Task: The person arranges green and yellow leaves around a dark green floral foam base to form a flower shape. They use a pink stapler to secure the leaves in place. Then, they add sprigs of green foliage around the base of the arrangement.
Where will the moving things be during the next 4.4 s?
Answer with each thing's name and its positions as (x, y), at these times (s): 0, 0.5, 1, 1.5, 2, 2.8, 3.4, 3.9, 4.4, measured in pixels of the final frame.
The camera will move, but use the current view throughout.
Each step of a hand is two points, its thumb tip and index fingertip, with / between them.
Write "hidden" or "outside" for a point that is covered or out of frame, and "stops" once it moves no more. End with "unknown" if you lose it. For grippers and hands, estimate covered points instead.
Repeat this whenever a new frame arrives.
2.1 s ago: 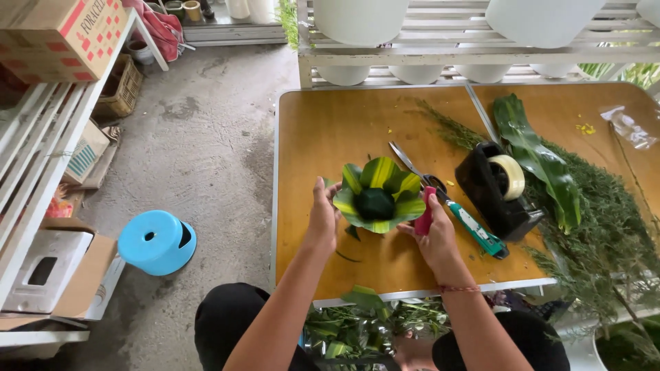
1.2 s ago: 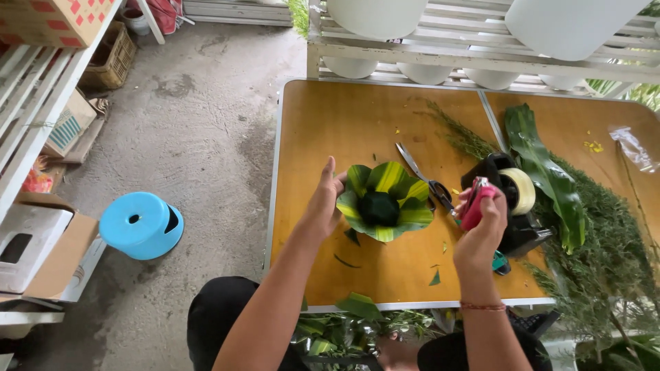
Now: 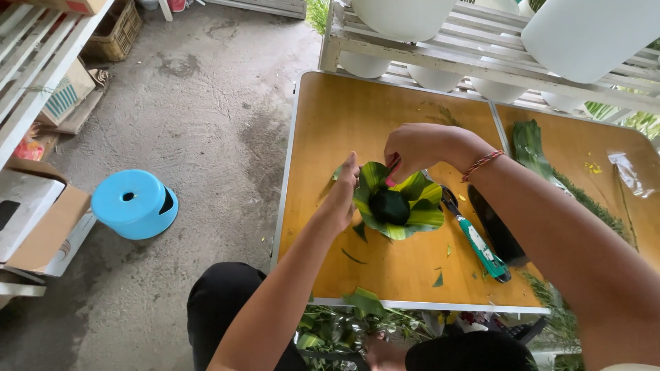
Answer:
pink stapler: (392, 170) (393, 170) (394, 168) (439, 147) (434, 167) (422, 180) (421, 180) (457, 169) (450, 194)
left hand: (350, 158)/(362, 171) (359, 150)/(372, 166) (350, 158)/(369, 162) (336, 164)/(355, 178) (342, 152)/(353, 174) (346, 155)/(356, 175) (348, 157)/(360, 175) (346, 160)/(375, 186) (345, 165)/(371, 189)
right hand: (395, 182)/(395, 171) (392, 181)/(393, 171) (392, 181)/(389, 174) (435, 158)/(433, 150) (430, 174)/(433, 172) (418, 188)/(419, 183) (418, 188)/(419, 180) (455, 171)/(462, 175) (442, 192)/(446, 198)

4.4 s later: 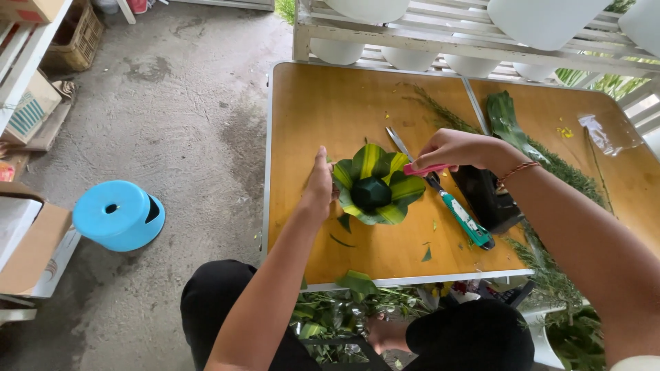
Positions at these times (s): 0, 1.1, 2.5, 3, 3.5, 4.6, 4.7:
pink stapler: (427, 168) (415, 172) (415, 156) (430, 160) stops
left hand: (322, 150)/(351, 171) (322, 150)/(350, 170) (325, 148)/(338, 174) (323, 158)/(338, 171) (367, 270)/(369, 239) (322, 197)/(334, 170) (339, 213)/(323, 186)
right hand: (419, 167)/(424, 172) (411, 172)/(417, 174) (414, 165)/(421, 157) (406, 240)/(407, 221) (376, 317)/(367, 280) (383, 358)/(377, 350) (391, 358)/(386, 353)

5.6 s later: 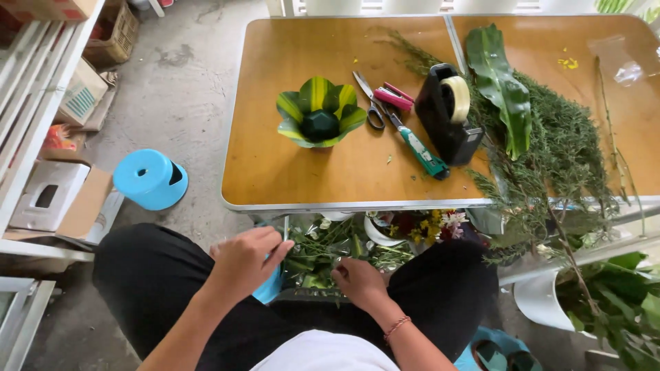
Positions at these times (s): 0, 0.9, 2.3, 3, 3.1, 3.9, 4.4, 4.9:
left hand: (289, 243)/(264, 258) (282, 116)/(279, 133) (291, 121)/(300, 130) (280, 92)/(277, 104) (280, 91)/(280, 105) (282, 96)/(280, 105) (284, 100)/(282, 107) (288, 102)/(287, 110)
right hand: (333, 271)/(339, 281) (326, 263)/(324, 264) (341, 131)/(333, 147) (355, 109)/(352, 127) (358, 111)/(355, 127) (358, 108)/(355, 121) (370, 126)/(357, 128) (319, 149)/(329, 129)

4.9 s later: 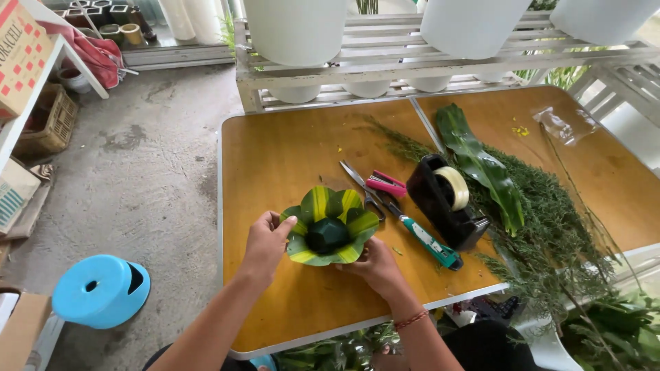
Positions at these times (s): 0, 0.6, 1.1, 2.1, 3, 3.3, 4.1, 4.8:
bushy green conifer branch: hidden hidden hidden hidden hidden hidden (603, 220) (318, 265)
long thin conifer branch: (547, 268) (547, 268) (547, 268) (539, 215) (536, 172) (525, 233) (507, 236) (507, 236)
left hand: (291, 220)/(290, 227) (275, 212)/(290, 216) (296, 217)/(303, 218) (240, 220)/(240, 214) (388, 318)/(393, 320) (375, 292)/(379, 297) (354, 267)/(362, 269) (242, 250)/(248, 245)
right hand: (334, 268)/(338, 242) (328, 258)/(342, 262) (426, 271)/(430, 256) (566, 240)/(569, 235) (546, 239)/(539, 226) (578, 232)/(578, 236) (564, 293)/(562, 283) (396, 340)/(390, 325)

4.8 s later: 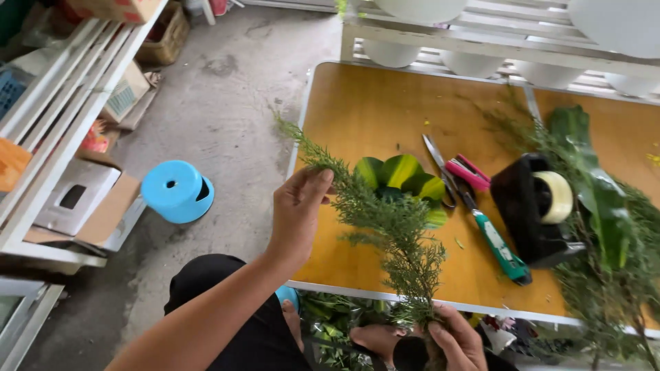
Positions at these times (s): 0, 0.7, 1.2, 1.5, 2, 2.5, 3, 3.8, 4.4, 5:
teal-handled knife: (496, 243) (496, 243) (496, 243) (503, 237) (500, 223) (406, 267) (325, 244) (326, 232) (335, 299) (331, 301)
bushy green conifer branch: (387, 222) (352, 247) (362, 266) (371, 274) (376, 272) (362, 268) (386, 275) (393, 270) (405, 261) (405, 261)
small green conifer sprig: hidden hidden hidden hidden hidden hidden hidden hidden (368, 144) (392, 159)
left hand: (328, 176)/(333, 174) (251, 224)/(250, 207) (285, 202)/(289, 196) (297, 201)/(299, 193) (305, 209)/(300, 198) (295, 213)/(297, 215) (297, 215)/(294, 215) (306, 201)/(299, 208) (381, 160)/(374, 158) (395, 178)/(390, 173)
right hand: (437, 325)/(434, 308) (433, 302)/(429, 292) (441, 292)/(423, 272) (501, 256)/(498, 244) (501, 241)/(512, 229) (393, 268)/(386, 273) (313, 248)/(313, 251) (319, 237)/(319, 244) (318, 236)/(312, 255) (318, 245)/(307, 257)

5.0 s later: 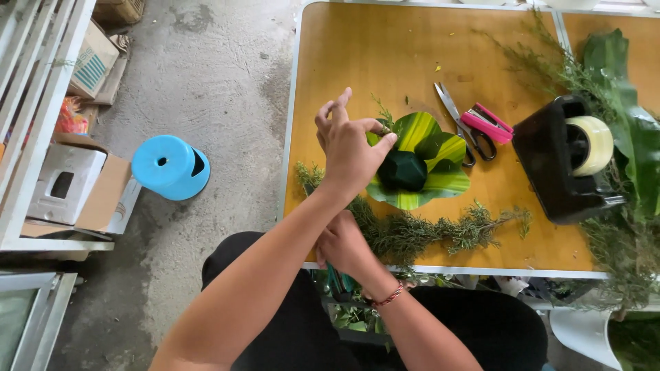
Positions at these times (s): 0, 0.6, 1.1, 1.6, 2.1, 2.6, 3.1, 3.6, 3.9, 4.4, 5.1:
teal-handled knife: (334, 273) (333, 267) (334, 269) (333, 270) (332, 270) (331, 266) (350, 262) (343, 220) (345, 220) (346, 220) (341, 213)
small green conifer sprig: (385, 116) (386, 114) (381, 116) (383, 123) (384, 126) (386, 131) stops
left hand: (390, 139)/(384, 134) (388, 136)/(383, 134) (386, 140)/(380, 144) (384, 146)/(380, 149) (385, 150)/(382, 145) (345, 85)/(343, 87) (313, 140)/(308, 143) (310, 193)/(308, 187) (313, 193)/(310, 188) (323, 191)/(314, 192) (323, 194)/(315, 196)
right hand: (313, 224)/(302, 237) (311, 215)/(300, 234) (310, 214)/(306, 247) (312, 217)/(307, 245) (311, 217)/(309, 251) (311, 217)/(302, 232) (339, 227)/(337, 245) (345, 233)/(342, 229) (346, 233)/(344, 227) (347, 230)/(348, 223) (341, 220)/(344, 224)

